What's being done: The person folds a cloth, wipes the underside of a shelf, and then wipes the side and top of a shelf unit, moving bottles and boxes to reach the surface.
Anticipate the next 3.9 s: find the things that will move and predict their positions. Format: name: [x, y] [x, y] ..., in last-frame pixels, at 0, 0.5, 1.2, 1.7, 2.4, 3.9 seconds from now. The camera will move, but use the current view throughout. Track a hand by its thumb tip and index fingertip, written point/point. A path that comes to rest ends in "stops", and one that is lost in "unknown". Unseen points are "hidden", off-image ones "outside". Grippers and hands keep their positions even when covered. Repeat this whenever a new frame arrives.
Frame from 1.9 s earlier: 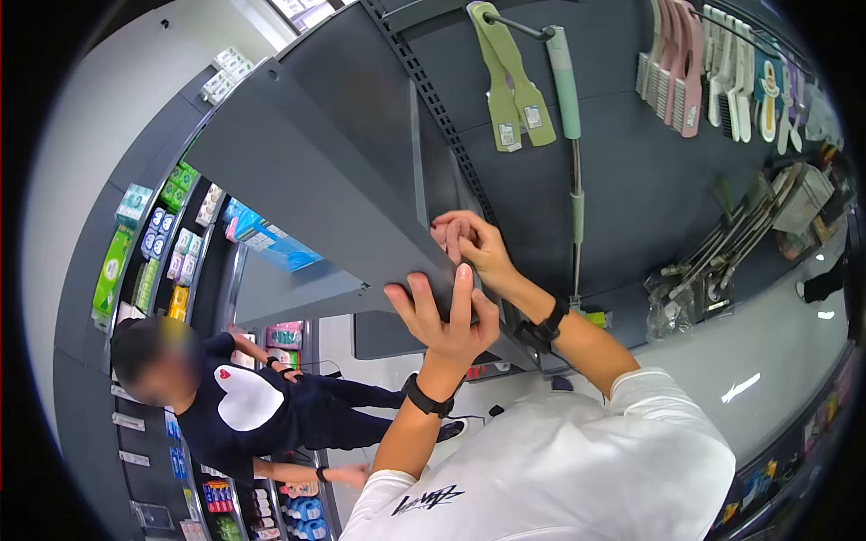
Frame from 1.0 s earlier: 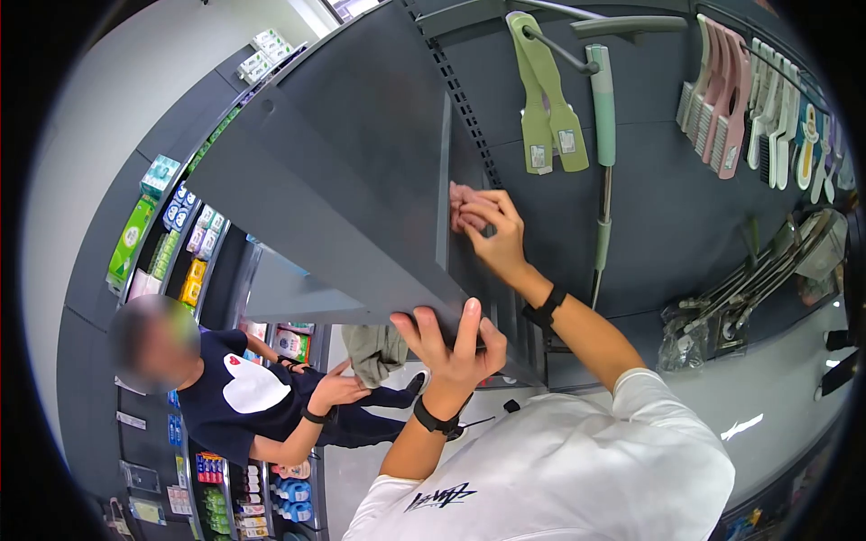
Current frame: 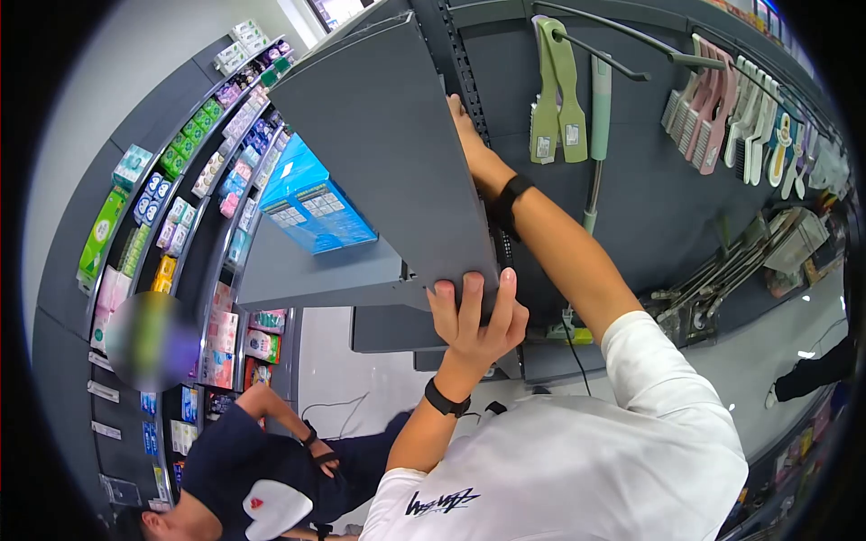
pink cloth: hidden hidden [471, 218] [461, 155] [499, 296] [484, 268]
right hand: [436, 139]/[433, 110] [426, 112]/[429, 102] [475, 238]/[475, 218] [458, 178]/[464, 157] [499, 294]/[508, 301] [493, 285]/[492, 286]

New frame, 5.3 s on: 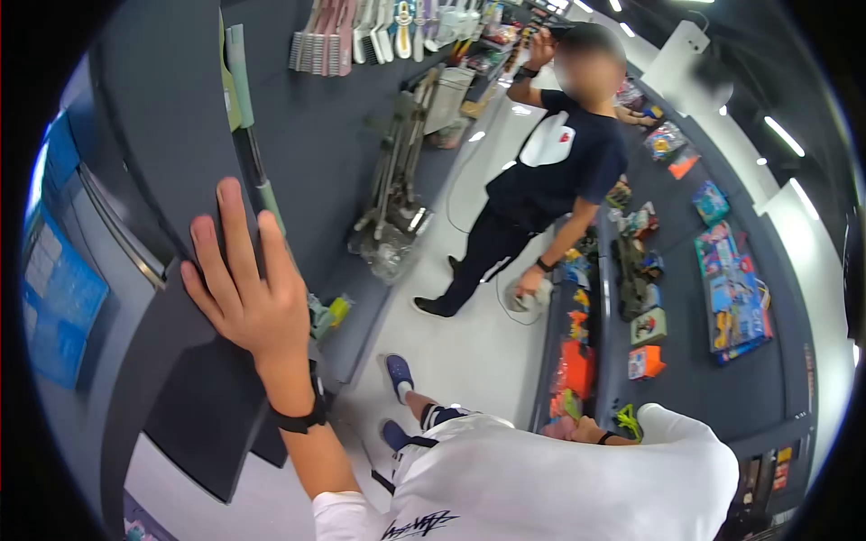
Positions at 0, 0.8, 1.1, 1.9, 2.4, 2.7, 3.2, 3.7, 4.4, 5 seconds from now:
pink cloth: [559, 430] [555, 478] [559, 531] outside outside outside outside outside outside outside
left hand: [256, 232]/[267, 220] [268, 244]/[276, 235] [269, 240]/[267, 227] [274, 258]/[267, 239] [270, 247]/[272, 231] [276, 253]/[273, 232] stops
right hand: [559, 425]/[564, 438] [573, 469]/[564, 467] [552, 531]/[553, 518] outside outside outside outside outside outside outside

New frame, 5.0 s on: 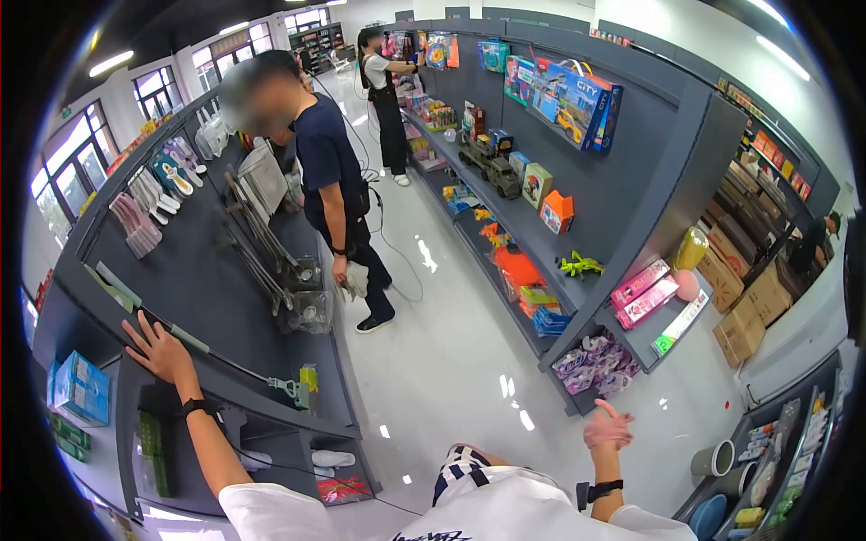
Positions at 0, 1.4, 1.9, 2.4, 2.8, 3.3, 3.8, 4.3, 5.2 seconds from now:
pink cloth: [609, 429] [630, 319] [576, 370] [485, 299] [546, 228] [516, 280] [560, 304] [653, 297] [637, 375]
left hand: [158, 333]/[156, 329] [159, 335]/[157, 329] [158, 331]/[159, 331] [166, 336]/[159, 324] [363, 421]/[347, 396] [415, 442]/[395, 431] [462, 411]/[448, 398] [546, 464]/[534, 454] [625, 386]/[621, 379]
right hand: [602, 412]/[598, 411] [655, 298]/[642, 301] [524, 362]/[531, 360] [525, 272]/[515, 267] [548, 217]/[555, 215] [482, 311]/[473, 309] [581, 249]/[569, 244] [647, 296]/[643, 288] [646, 387]/[633, 384]

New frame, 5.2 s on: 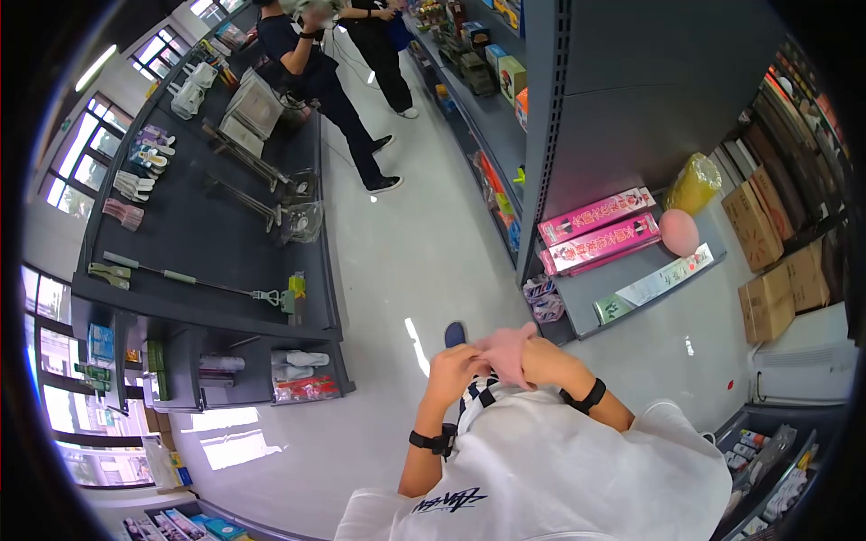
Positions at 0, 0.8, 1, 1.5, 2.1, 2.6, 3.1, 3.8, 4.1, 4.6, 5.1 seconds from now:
pink cloth: [506, 353] [459, 357] [484, 360] [425, 407] [383, 411] [333, 480] [258, 532] [203, 477] [201, 453] [197, 478] [196, 462]
left hand: [482, 362]/[481, 351] [429, 376]/[426, 365] [457, 378]/[450, 358] [415, 415]/[405, 415] [383, 424]/[373, 419] [340, 479]/[340, 479] [258, 525]/[256, 526] [207, 475]/[201, 467] [203, 463]/[200, 454] [203, 478]/[203, 472] [188, 457]/[185, 454]
right hand: [509, 374]/[495, 364] [487, 351]/[488, 342] [460, 376]/[458, 370] [435, 408]/[441, 394] [394, 411]/[396, 398] [328, 483]/[325, 481] [265, 522]/[263, 520] [204, 479]/[202, 475] [204, 456]/[202, 451] [191, 480]/[185, 476] [193, 453]/[195, 450]

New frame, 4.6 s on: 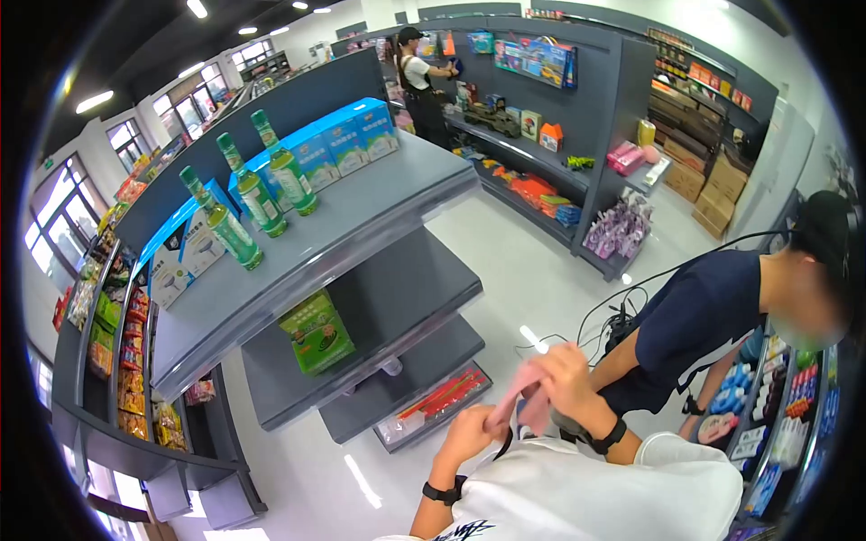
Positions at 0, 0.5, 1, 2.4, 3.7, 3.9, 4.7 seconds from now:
pink cloth: [524, 396] [465, 420] [419, 285] hidden [433, 303] [429, 312] [419, 314]
left hand: [502, 427]/[495, 419] [414, 452]/[408, 446] [411, 304]/[387, 288] [381, 297]/[367, 280] [433, 327]/[432, 324] [427, 345]/[423, 339] [349, 372]/[322, 356]
right hand: [539, 376]/[534, 363] [478, 378]/[477, 372] [449, 293]/[435, 267] [427, 267]/[411, 264] [465, 309]/[458, 305] [438, 327]/[428, 319] [407, 285]/[403, 270]

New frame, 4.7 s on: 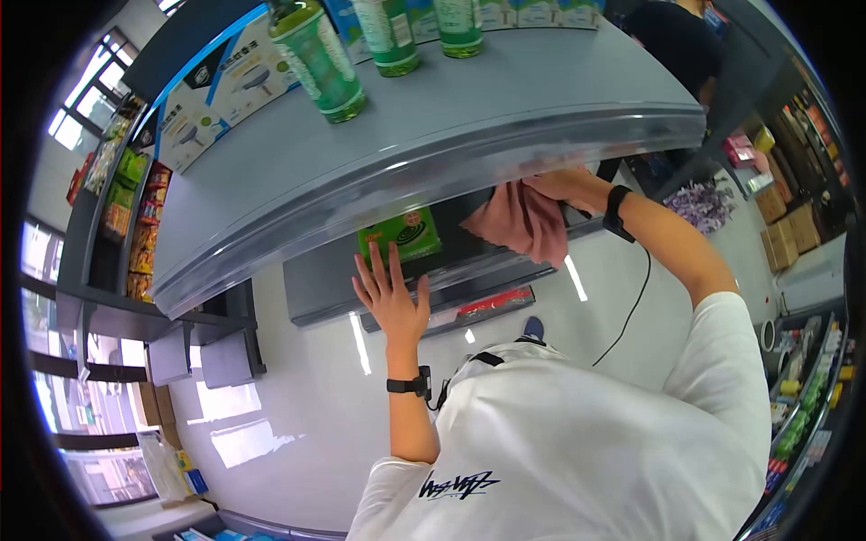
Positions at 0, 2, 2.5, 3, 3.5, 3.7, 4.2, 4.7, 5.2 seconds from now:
pink cloth: [522, 219] [625, 374] [735, 305] [718, 302] [694, 359] [647, 374] [791, 335] [743, 339] [705, 423]
left hand: [423, 274]/[391, 246] [487, 327]/[488, 306] [578, 335]/[585, 311] [589, 336]/[596, 317] [577, 338]/[596, 309] [591, 336]/[614, 313] [580, 337]/[597, 316] [598, 338]/[617, 320] [583, 337]/[597, 320]
right hand: [520, 181]/[517, 159] [627, 367]/[625, 369] [755, 366]/[741, 331] [728, 323]/[730, 303] [732, 377]/[706, 345] [667, 363]/[659, 347] [768, 381]/[767, 343] [744, 364]/[751, 340] [750, 399]/[742, 373]

